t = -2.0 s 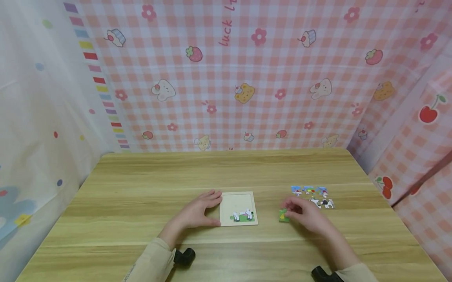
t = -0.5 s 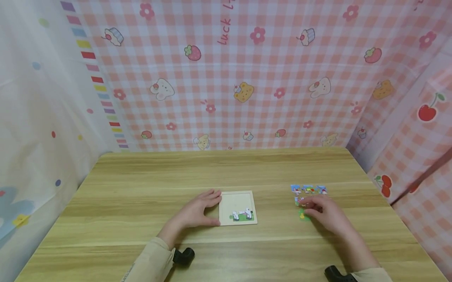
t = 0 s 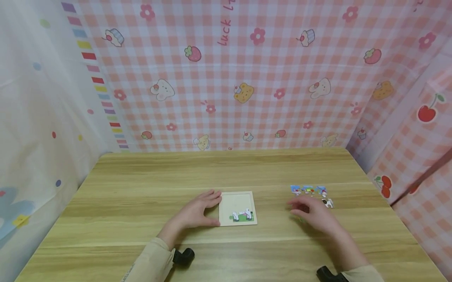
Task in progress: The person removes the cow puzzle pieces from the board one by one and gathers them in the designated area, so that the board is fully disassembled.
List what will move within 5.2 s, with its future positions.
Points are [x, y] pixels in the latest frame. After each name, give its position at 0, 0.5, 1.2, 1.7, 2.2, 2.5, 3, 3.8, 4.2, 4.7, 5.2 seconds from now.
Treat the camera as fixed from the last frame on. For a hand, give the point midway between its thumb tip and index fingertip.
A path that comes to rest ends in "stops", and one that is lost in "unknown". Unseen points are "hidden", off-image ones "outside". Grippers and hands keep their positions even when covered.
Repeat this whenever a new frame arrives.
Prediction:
right hand: [285, 205] [262, 206] [240, 206] [235, 211] [235, 213] [235, 213] [235, 213] [235, 213] [235, 213] [236, 211] [238, 210]

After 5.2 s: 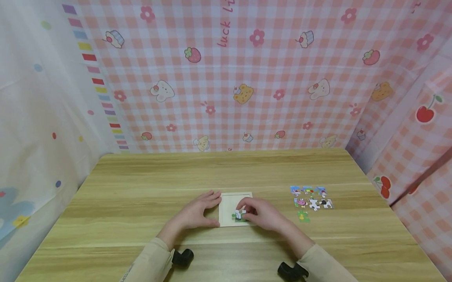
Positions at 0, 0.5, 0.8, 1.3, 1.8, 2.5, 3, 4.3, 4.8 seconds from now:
puzzle piece with cow front legs: [239, 215] [250, 215] [264, 215] [285, 215] [305, 214] [318, 215] [318, 217] hidden [319, 217]
right hand: [238, 210] [250, 211] [262, 210] [283, 209] [301, 208] [314, 210] [313, 210] [278, 199] [258, 205]

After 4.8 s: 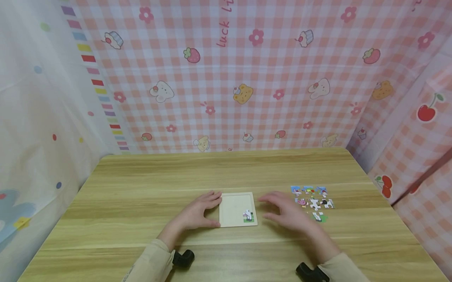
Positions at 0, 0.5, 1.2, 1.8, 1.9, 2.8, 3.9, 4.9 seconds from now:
puzzle piece with cow hind legs and udder: [249, 216] [249, 216] [248, 217] [249, 216] [248, 216] [248, 215] [274, 215] [307, 214]
right hand: [258, 205] [247, 210] [243, 214] [244, 214] [244, 214] [244, 210] [269, 209] [299, 204]

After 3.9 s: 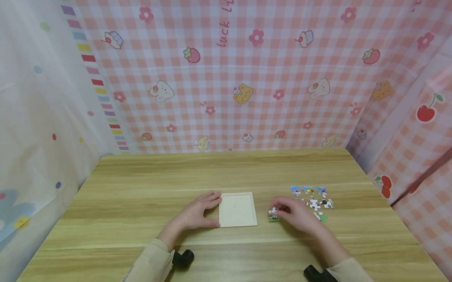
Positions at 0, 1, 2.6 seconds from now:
puzzle piece with cow hind legs and udder: [273, 215] [306, 214] [333, 214]
right hand: [269, 209] [299, 204] [324, 207]

